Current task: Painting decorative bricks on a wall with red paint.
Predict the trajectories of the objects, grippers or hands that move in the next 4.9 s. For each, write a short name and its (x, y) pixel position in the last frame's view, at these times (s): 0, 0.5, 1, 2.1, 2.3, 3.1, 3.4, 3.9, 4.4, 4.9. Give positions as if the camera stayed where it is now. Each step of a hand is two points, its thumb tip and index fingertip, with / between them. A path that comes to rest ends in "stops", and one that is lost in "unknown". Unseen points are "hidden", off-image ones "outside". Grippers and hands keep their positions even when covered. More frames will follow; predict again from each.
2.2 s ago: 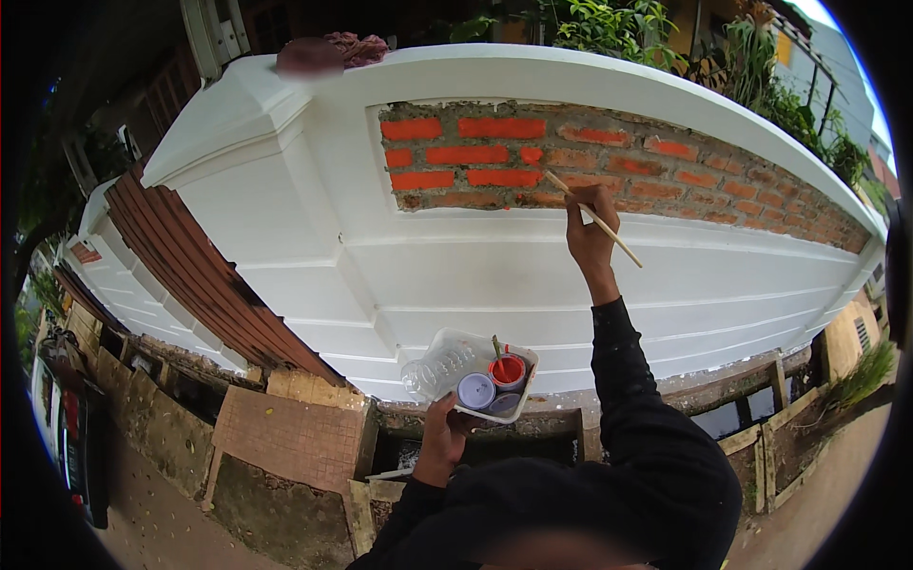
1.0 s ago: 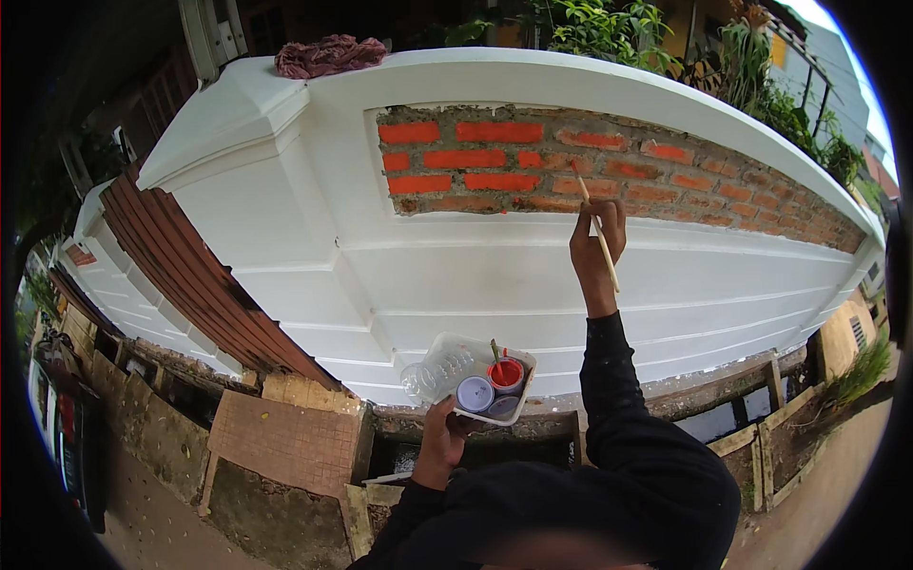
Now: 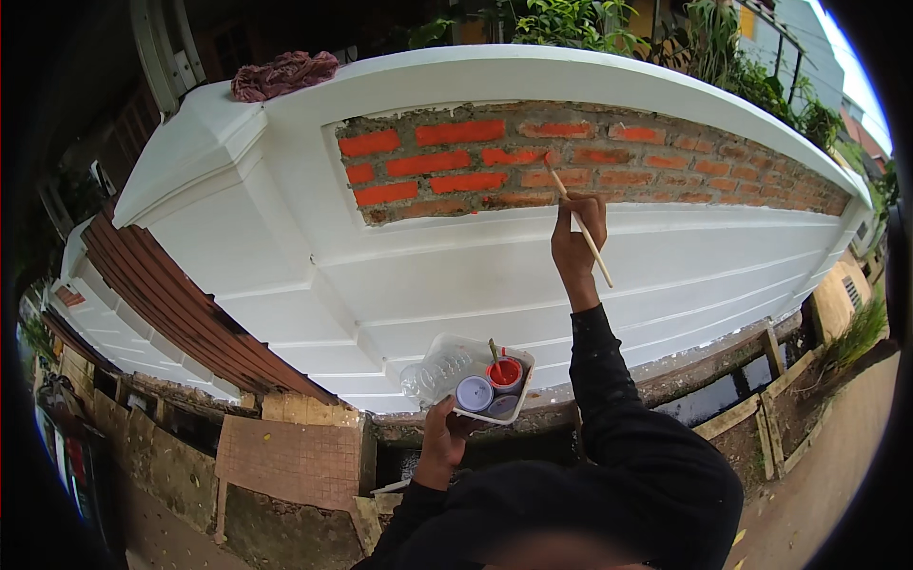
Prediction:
long wooden paintbrush: (579, 222) (587, 222) (582, 215) (614, 301) (598, 305) (574, 317) (569, 315) (578, 248) (595, 200) (599, 190)
white plastic tub holding paint cups: (478, 380) (478, 381) (480, 382) (492, 347) (489, 349) (462, 340) (459, 325) (479, 252) (496, 215) (497, 221)
left hand: (448, 397)/(461, 388) (448, 397)/(461, 387) (452, 399)/(464, 389) (467, 367)/(475, 356) (466, 369)/(469, 354) (436, 356)/(444, 344) (436, 340)/(441, 330) (457, 257)/(468, 258) (481, 214)/(487, 220) (482, 222)/(490, 227)
right hand: (569, 200)/(573, 207) (573, 202)/(578, 207) (563, 194)/(569, 200) (585, 310)/(595, 302) (562, 320)/(569, 312) (578, 305)/(585, 312) (582, 307)/(584, 313) (589, 250)/(594, 247) (597, 199)/(602, 197) (587, 184)/(597, 189)

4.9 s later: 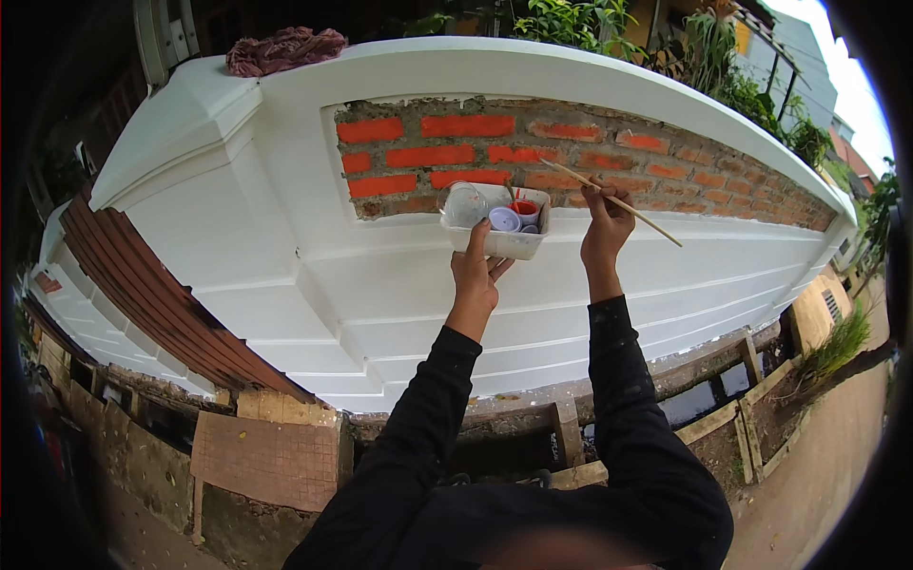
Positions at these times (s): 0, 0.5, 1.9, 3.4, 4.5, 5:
long wooden paintbrush: (605, 195) (595, 206) (573, 216) (589, 215) (604, 220) (583, 211)
white plastic tub holding paint cups: (498, 221) (493, 227) (493, 232) (497, 233) (490, 242) (496, 249)
left hand: (485, 221)/(488, 227) (481, 229)/(484, 233) (480, 236)/(484, 239) (483, 236)/(484, 240) (476, 246)/(479, 249) (481, 253)/(483, 255)
right hand: (594, 189)/(603, 195) (574, 193)/(580, 198) (558, 204)/(558, 211) (578, 207)/(579, 213) (589, 205)/(589, 208) (565, 199)/(567, 203)

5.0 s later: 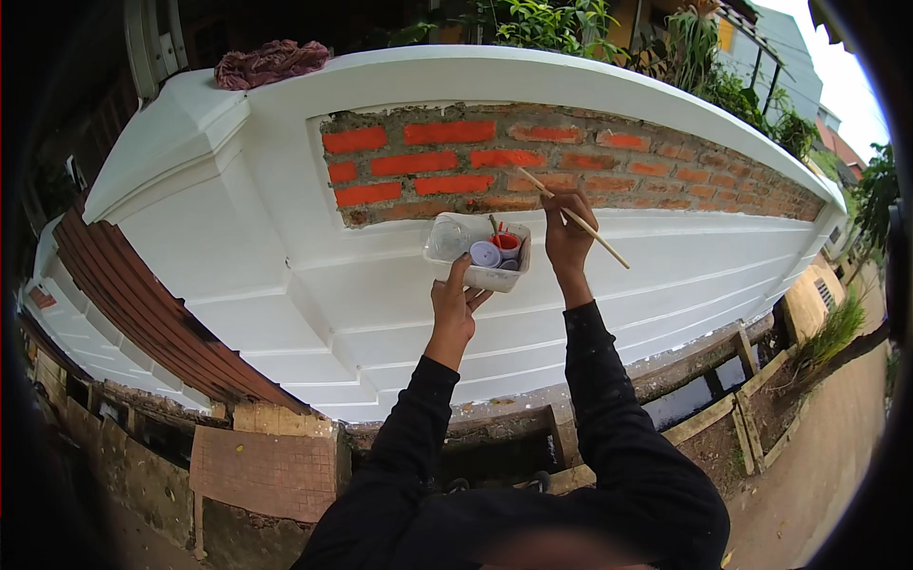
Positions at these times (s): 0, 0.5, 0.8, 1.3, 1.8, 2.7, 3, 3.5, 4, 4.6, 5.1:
long wooden paintbrush: (565, 211) (596, 216) (597, 231) (573, 237) (589, 242) (584, 227) (601, 210) (606, 215) (598, 218) stops
white plastic tub holding paint cups: (481, 252) (478, 258) (475, 270) (479, 287) (475, 261) (490, 218) (490, 217) (484, 237) (483, 247) stops
left hand: (466, 256)/(469, 259) (464, 263)/(467, 265) (459, 281)/(455, 275) (466, 301)/(455, 292) (462, 269)/(460, 266) (480, 219)/(475, 223) (480, 217)/(478, 223) (472, 241)/(473, 245) (471, 251)/(474, 255) (468, 254)/(465, 254) (471, 259)/(467, 259)
right hand: (547, 200)/(549, 204) (579, 204)/(580, 208) (574, 236)/(584, 225) (546, 256)/(555, 246) (592, 232)/(596, 238) (590, 227)/(595, 227) (596, 204)/(605, 208) (587, 200)/(595, 207) stops

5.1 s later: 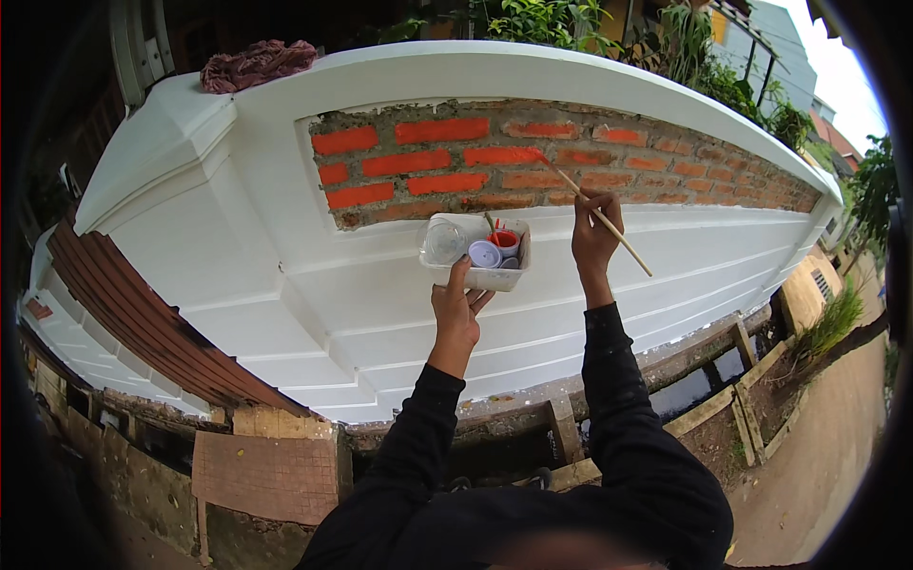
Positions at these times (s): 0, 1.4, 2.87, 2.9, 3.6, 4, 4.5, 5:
white plastic tub holding paint cups: (478, 252) (478, 257) (474, 264) (473, 264) (474, 268) stops
left hand: (466, 259)/(463, 258) (465, 262)/(467, 264) (463, 271)/(464, 272) (463, 270)/(464, 271) (464, 277)/(461, 275) stops
right hand: (579, 196)/(588, 205) (576, 207)/(584, 218) (567, 201)/(575, 211) (565, 199)/(572, 209) (574, 204)/(579, 214) (566, 196)/(570, 204) (576, 188)/(582, 192) (559, 191)/(566, 196)

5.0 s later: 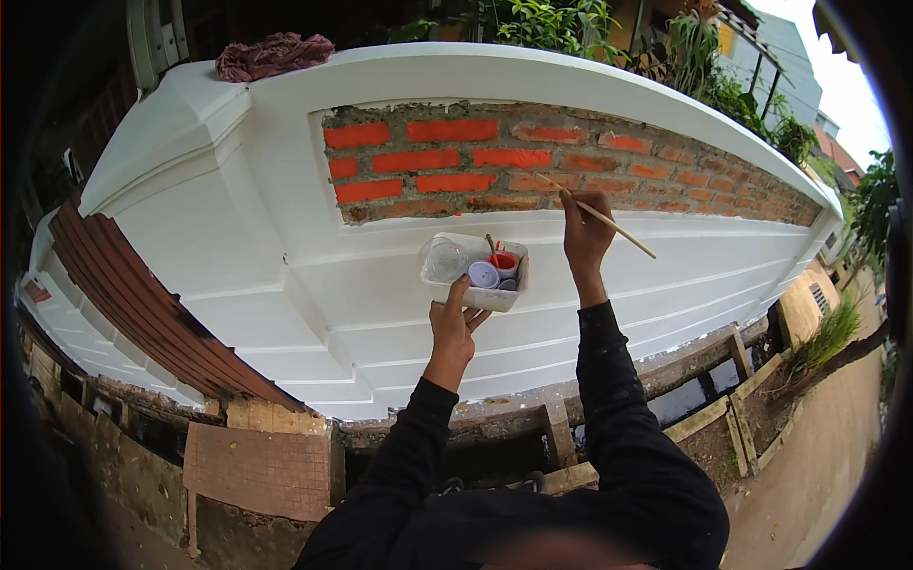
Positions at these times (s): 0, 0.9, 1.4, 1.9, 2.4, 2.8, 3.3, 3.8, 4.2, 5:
long wooden paintbrush: (588, 209) (586, 219) (594, 223) (602, 221) (586, 225) (580, 228) (581, 234) (573, 216) (578, 223) (555, 222)
white plastic tub holding paint cups: (475, 272) (480, 270) (481, 271) (483, 270) (482, 270) (477, 274) (470, 281) (460, 288) (455, 290) (456, 282)
left hand: (465, 279)/(465, 278) (469, 277)/(470, 276) (470, 277)/(470, 277) (472, 277)/(474, 279) (472, 277)/(471, 277) (466, 280)/(466, 281) (456, 288)/(459, 289) (448, 302)/(446, 297) (443, 303)/(444, 298) (444, 293)/(444, 291)
right hand: (566, 194)/(572, 200) (569, 202)/(574, 206) (576, 204)/(581, 210) (584, 203)/(589, 208) (571, 204)/(576, 208) (565, 209)/(569, 213) (563, 211)/(568, 217) (550, 197)/(557, 201) (559, 206)/(565, 210) (535, 202)/(541, 206)

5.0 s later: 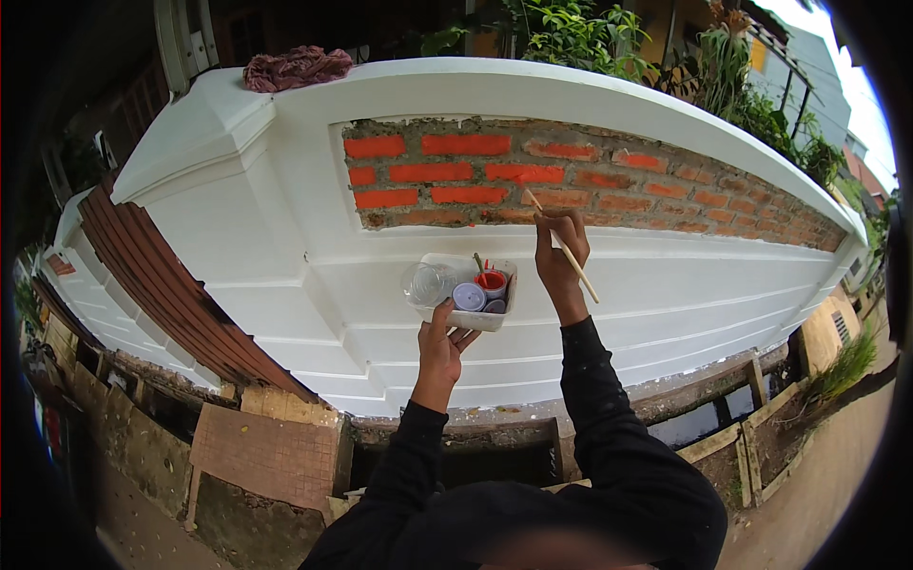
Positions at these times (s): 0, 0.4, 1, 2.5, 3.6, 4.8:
long wooden paintbrush: (559, 239) (570, 240) (581, 240) (578, 270) (582, 233) (568, 224)
white plastic tub holding paint cups: (462, 292) (461, 293) (458, 286) (463, 267) (477, 238) (457, 270)
left hand: (449, 302)/(452, 299) (445, 302)/(452, 299) (442, 295)/(450, 293) (447, 274)/(454, 273) (463, 240)/(470, 246) (444, 276)/(451, 276)
right hand: (541, 219)/(546, 223) (563, 221)/(566, 227) (565, 218)/(567, 224) (585, 258)/(586, 268) (574, 228)/(583, 231) (558, 210)/(562, 216)

